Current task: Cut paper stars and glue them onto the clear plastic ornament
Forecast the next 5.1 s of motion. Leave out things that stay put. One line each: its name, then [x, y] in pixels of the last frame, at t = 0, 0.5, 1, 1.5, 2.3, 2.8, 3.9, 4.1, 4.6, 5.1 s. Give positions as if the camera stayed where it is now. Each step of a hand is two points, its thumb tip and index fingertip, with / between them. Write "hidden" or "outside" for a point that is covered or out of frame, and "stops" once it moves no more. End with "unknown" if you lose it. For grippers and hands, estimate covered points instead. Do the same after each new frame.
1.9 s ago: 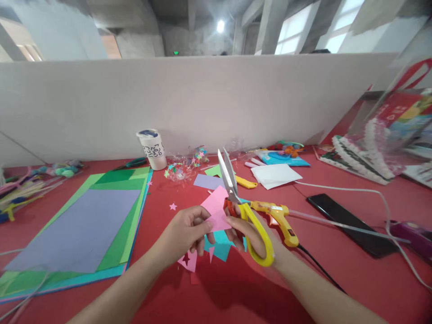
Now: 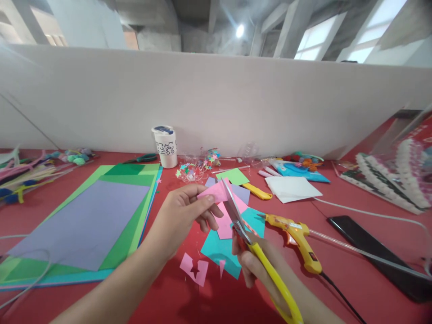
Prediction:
scissors with yellow and red handles: [248, 239] [242, 234] [211, 250] stops
small pink paper piece: [215, 193] [184, 167] [221, 213] [222, 228] stops
pink patterned pencil: hidden hidden [255, 229] [249, 230] [249, 209] [252, 211] [253, 211] [252, 211] [257, 215] [257, 215]
left hand: [217, 197]/[219, 206] [184, 175]/[181, 182] [225, 215]/[217, 225] [220, 228]/[219, 227] [218, 225]/[221, 224] stops
right hand: [232, 252]/[239, 259] [236, 244]/[240, 243] [216, 269]/[223, 258] [253, 231]/[260, 240] [233, 228]/[233, 225] [231, 227]/[232, 230] [231, 227]/[233, 230] stops

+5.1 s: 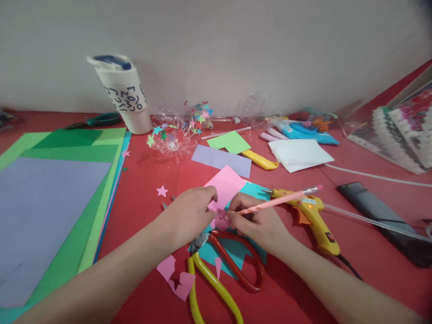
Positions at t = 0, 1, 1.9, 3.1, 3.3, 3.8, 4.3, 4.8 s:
scissors with yellow and red handles: [200, 246] [200, 246] [200, 246] [200, 246] [200, 246] [200, 246] [203, 245] [212, 234]
small pink paper piece: [219, 216] [219, 216] [220, 205] [218, 211] [224, 217] [234, 219] [198, 178] hidden
pink patterned pencil: [276, 202] [275, 201] [300, 162] [237, 194] [241, 199] [246, 213] stops
left hand: [210, 210]/[216, 204] [209, 210]/[216, 206] [211, 198]/[212, 199] [221, 213]/[223, 209] [228, 213]/[231, 211] [236, 218]/[226, 216] [200, 179]/[193, 179] unknown
right hand: [229, 214]/[234, 220] [230, 214]/[234, 219] [255, 186]/[248, 195] [244, 202]/[253, 210] [246, 203]/[259, 216] [246, 216]/[251, 227] [227, 271]/[231, 261] [233, 261]/[248, 257]

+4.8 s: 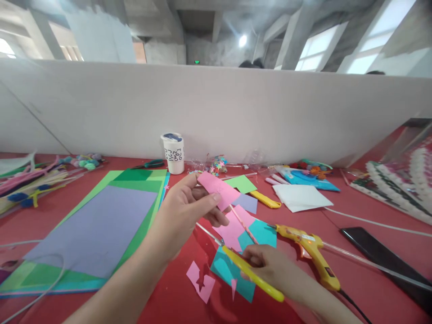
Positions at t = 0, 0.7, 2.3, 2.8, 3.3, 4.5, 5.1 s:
scissors with yellow and red handles: [228, 249] [265, 248] [263, 256] hidden hidden [262, 256] [262, 256]
small pink paper piece: [219, 191] [231, 200] [228, 200] stops
left hand: [222, 195]/[219, 194] [227, 204]/[226, 213] [232, 205]/[222, 219] [234, 210]/[234, 214] [237, 212]/[235, 221] [233, 213]/[233, 220] [234, 214]/[233, 220]
right hand: [244, 270]/[255, 269] [252, 267]/[254, 268] [245, 270]/[250, 271] unknown

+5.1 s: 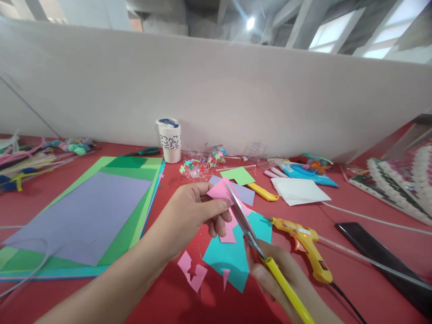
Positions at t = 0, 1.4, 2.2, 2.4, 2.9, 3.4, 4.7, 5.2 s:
small pink paper piece: [221, 192] [220, 192] [219, 191] [219, 192] [219, 191] [219, 191] [227, 199] [232, 203]
right hand: [240, 263]/[258, 271] [244, 263]/[258, 274] [239, 260]/[259, 270] [243, 256]/[258, 269] [246, 257]/[258, 268] [246, 257]/[258, 267] [257, 271]/[251, 275] [272, 267]/[264, 278]

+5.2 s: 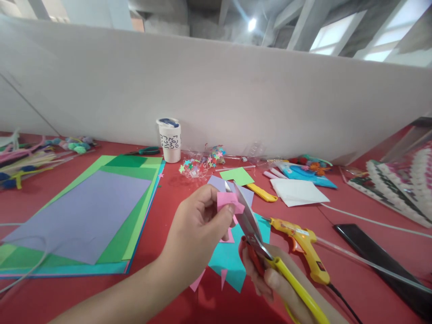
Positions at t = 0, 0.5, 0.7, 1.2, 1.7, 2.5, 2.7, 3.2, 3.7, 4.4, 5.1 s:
scissors with yellow and red handles: [261, 249] [258, 250] [257, 251] [255, 251] [256, 252] [290, 228] [292, 229] [279, 233] [255, 249] stops
small pink paper piece: [229, 202] [228, 203] [227, 203] [227, 202] [227, 202] [253, 246] [253, 242] [235, 214] [224, 190] stops
left hand: [234, 206]/[232, 215] [237, 206]/[232, 217] [237, 204]/[231, 216] [236, 204]/[229, 215] [236, 205]/[230, 216] [251, 248]/[242, 256] [256, 254]/[251, 257] [239, 212]/[233, 225] [223, 195]/[221, 209] [225, 199]/[224, 212] [226, 199]/[225, 211]

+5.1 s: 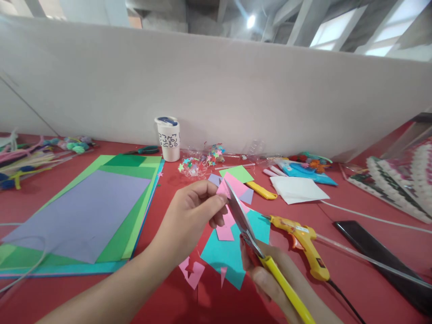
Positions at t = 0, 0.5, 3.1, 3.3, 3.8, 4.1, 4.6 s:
left hand: [225, 196]/[224, 209] [225, 196]/[225, 208] [230, 200]/[225, 214] [232, 200]/[226, 216] [232, 201]/[229, 215] stops
right hand: [243, 261]/[256, 271] [249, 260]/[249, 276] [259, 274]/[252, 274] unknown

